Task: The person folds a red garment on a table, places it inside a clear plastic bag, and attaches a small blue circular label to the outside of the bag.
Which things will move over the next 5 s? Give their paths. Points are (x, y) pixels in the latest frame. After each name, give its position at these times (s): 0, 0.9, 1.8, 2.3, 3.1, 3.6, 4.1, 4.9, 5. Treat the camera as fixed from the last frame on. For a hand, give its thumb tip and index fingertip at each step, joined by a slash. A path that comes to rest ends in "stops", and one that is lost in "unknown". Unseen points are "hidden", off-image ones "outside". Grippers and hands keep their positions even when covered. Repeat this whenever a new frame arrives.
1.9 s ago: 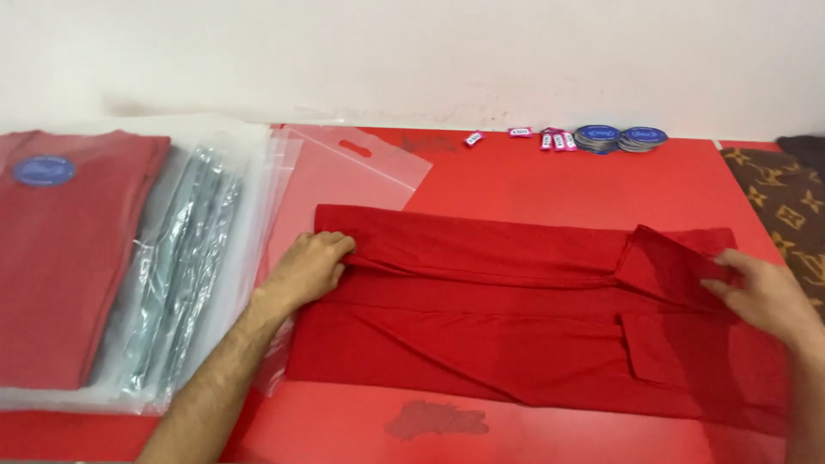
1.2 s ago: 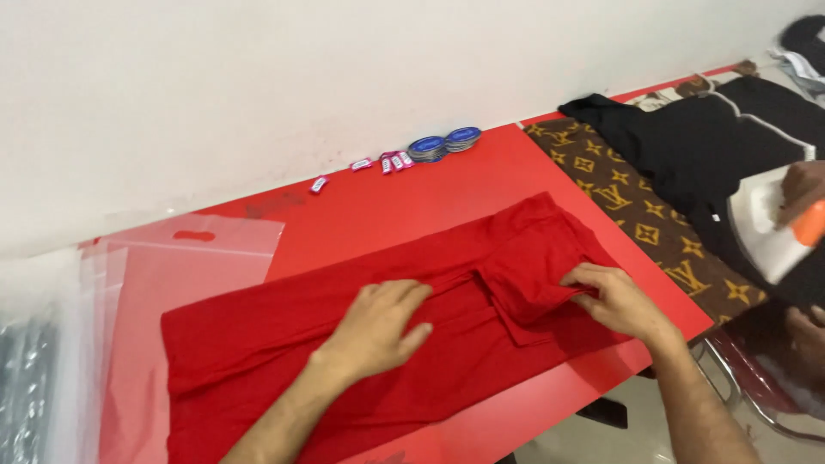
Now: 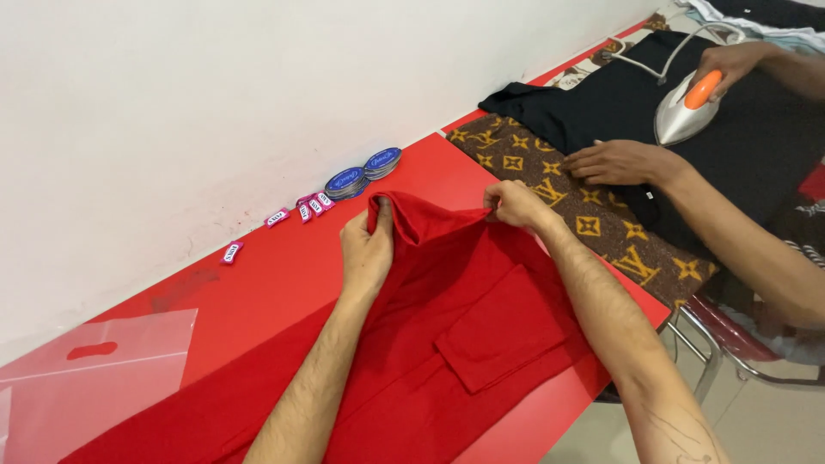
red T-shirt: (355, 380) (343, 383) (356, 374) (338, 380) (376, 389) (361, 403) (335, 409) stops
left hand: (386, 204)/(390, 239) (427, 256)/(432, 295) (459, 295)/(463, 318) (476, 310)/(485, 296) outside/(191, 441) outside (466, 411)/(440, 352) (477, 357)/(489, 340) (483, 361)/(495, 344)
right hand: (490, 219)/(487, 211) (501, 229)/(485, 211) (522, 231)/(517, 220) (507, 312)/(492, 294) (531, 329)/(527, 307) (537, 302)/(515, 285) (558, 349)/(504, 293) (549, 361)/(513, 329) (548, 327)/(520, 308)

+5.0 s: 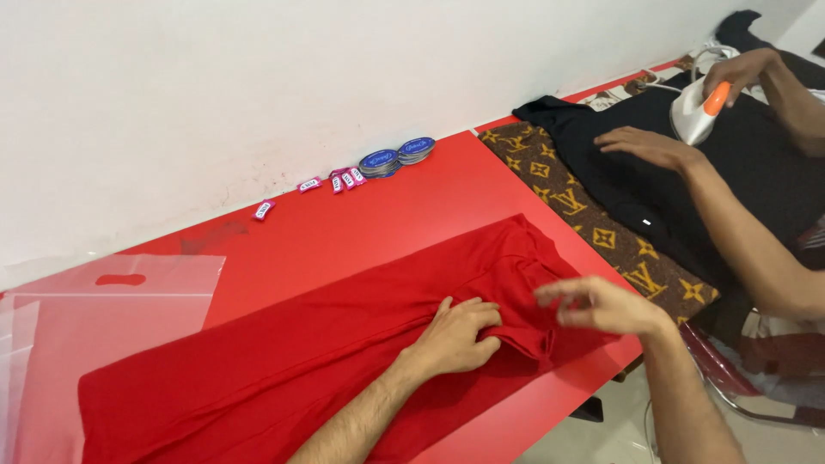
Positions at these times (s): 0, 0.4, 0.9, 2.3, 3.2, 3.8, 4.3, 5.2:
red T-shirt: (346, 361) (338, 354) (337, 354) (342, 357) (339, 362) (337, 363) (339, 361) (394, 356)
left hand: (494, 340)/(506, 327) (498, 346)/(502, 338) (498, 343)/(501, 333) (506, 317)/(492, 320) (465, 269)/(464, 261) (454, 293)/(466, 281) (453, 306)/(441, 272) (346, 363)/(323, 324)
right hand: (559, 316)/(534, 297) (520, 240)/(529, 251) (541, 224)/(537, 215) (500, 380)/(527, 310) (543, 269)/(532, 255) (518, 262)/(515, 263) (513, 250)/(524, 264) (473, 300)/(477, 251)

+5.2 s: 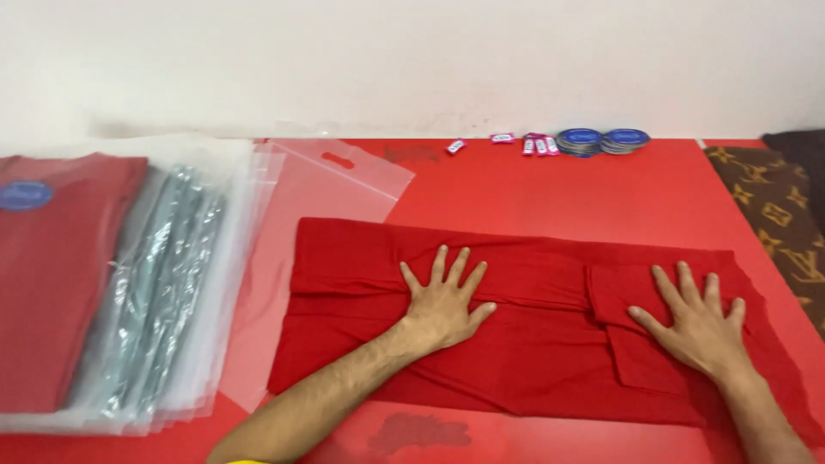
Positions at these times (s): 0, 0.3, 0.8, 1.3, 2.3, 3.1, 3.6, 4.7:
red T-shirt: (528, 322) (524, 327) (521, 322) (492, 325) (523, 324) (516, 325) (528, 324) (430, 313)
left hand: (494, 305)/(482, 263) (383, 300)/(363, 262) (374, 254)/(366, 229) (306, 340)/(273, 317) (361, 376)/(375, 320) (380, 380)/(388, 351) (367, 370)/(363, 336) (278, 323)/(301, 318)
right hand: (631, 312)/(656, 267) (627, 307)/(658, 268) (470, 281)/(475, 243) (361, 255)/(352, 231) (403, 226)/(379, 232) (354, 273)/(354, 229) (356, 269)/(342, 245) (353, 178)/(322, 176)

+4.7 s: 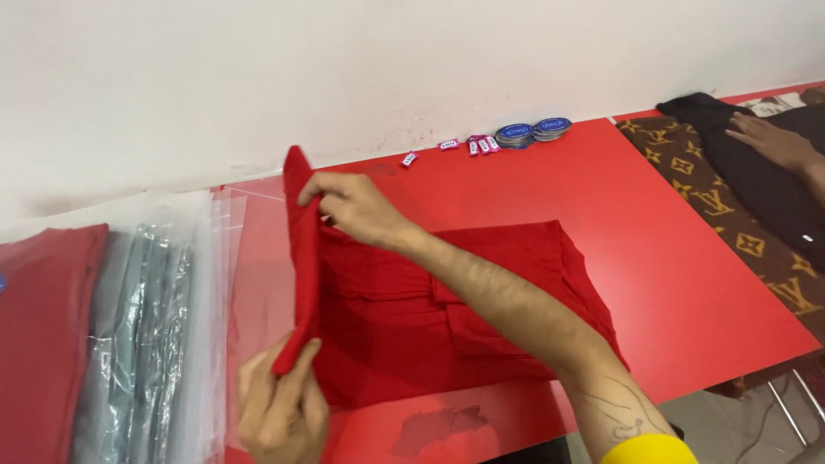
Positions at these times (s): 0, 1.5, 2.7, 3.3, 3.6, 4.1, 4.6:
red T-shirt: (432, 309) (511, 309) (505, 301) stops
left hand: (293, 352)/(316, 341) (596, 395)/(657, 369) (479, 406)/(457, 332) (487, 419)/(453, 341) (431, 390)/(447, 361) (495, 365)/(474, 317) (520, 376)/(487, 318)
right hand: (331, 203)/(301, 207) (561, 244)/(567, 216) (538, 323)/(539, 279) (539, 321)/(538, 278) (539, 323)/(538, 278) (522, 338)/(522, 280) (565, 289)/(565, 254)

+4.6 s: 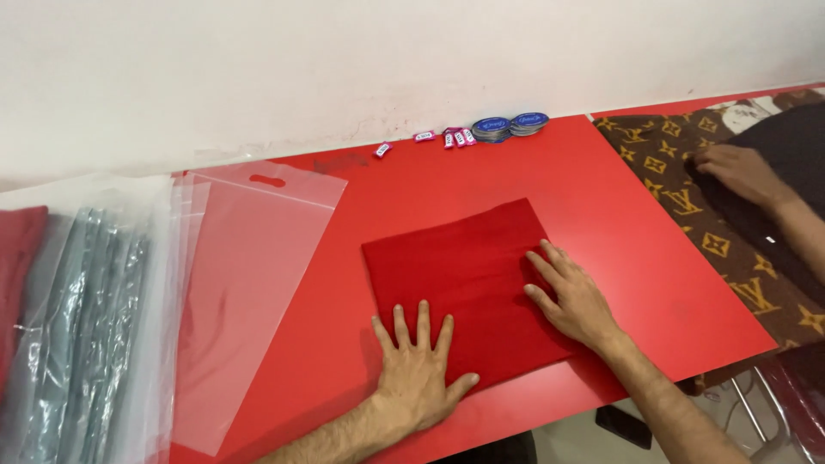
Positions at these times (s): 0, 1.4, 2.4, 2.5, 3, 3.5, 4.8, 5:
red T-shirt: (470, 296) (476, 157) (424, 248) (426, 251) (427, 252) (432, 259) (454, 286) (457, 283)
left hand: (478, 376)/(449, 316) (407, 103)/(414, 94) (370, 317)/(373, 289) (371, 324)/(374, 303) (376, 329)/(381, 311) (398, 352)/(384, 362) (445, 214)/(436, 195) (456, 209)/(448, 190)
right hand: (529, 288)/(530, 253) (568, 144)/(583, 126) (517, 284)/(521, 266) (523, 285)/(525, 264) (526, 289)/(523, 272) (521, 279)/(523, 272) (463, 288)/(457, 246) (444, 295)/(448, 245)

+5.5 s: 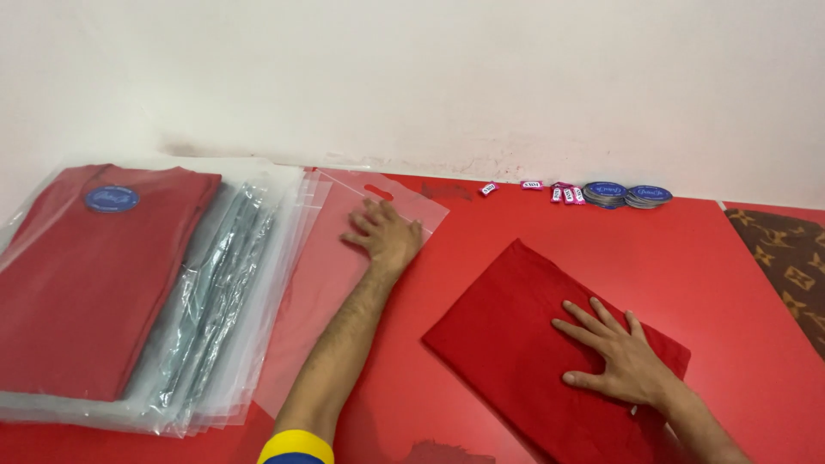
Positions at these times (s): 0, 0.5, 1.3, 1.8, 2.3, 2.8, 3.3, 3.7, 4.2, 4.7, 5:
red T-shirt: (554, 354) (592, 360) (634, 389) (613, 372) (616, 365) stops
clear plastic zip bag: (342, 284) (369, 288) (417, 254) (414, 253) (409, 235) (410, 242) (412, 250) (423, 254) (438, 275) (449, 256) (428, 225)
left hand: (417, 223)/(379, 203) (470, 261)/(439, 233) (489, 306)/(483, 268) (427, 302)/(448, 276) (466, 289)/(460, 287) (459, 280)/(468, 281) (457, 281)/(463, 296) (485, 311)/(489, 295) (378, 211)/(344, 185) (380, 158)/(384, 158) (377, 159)/(365, 121)
right hand: (562, 378)/(554, 321) (599, 365)/(594, 314) (592, 369)/(607, 324) (569, 330)/(582, 299) (488, 305)/(483, 284) (490, 291)/(488, 272) (497, 305)/(499, 308) (503, 305)/(508, 304) (467, 349)/(466, 276) (453, 338)/(453, 284) (426, 302)/(425, 248)

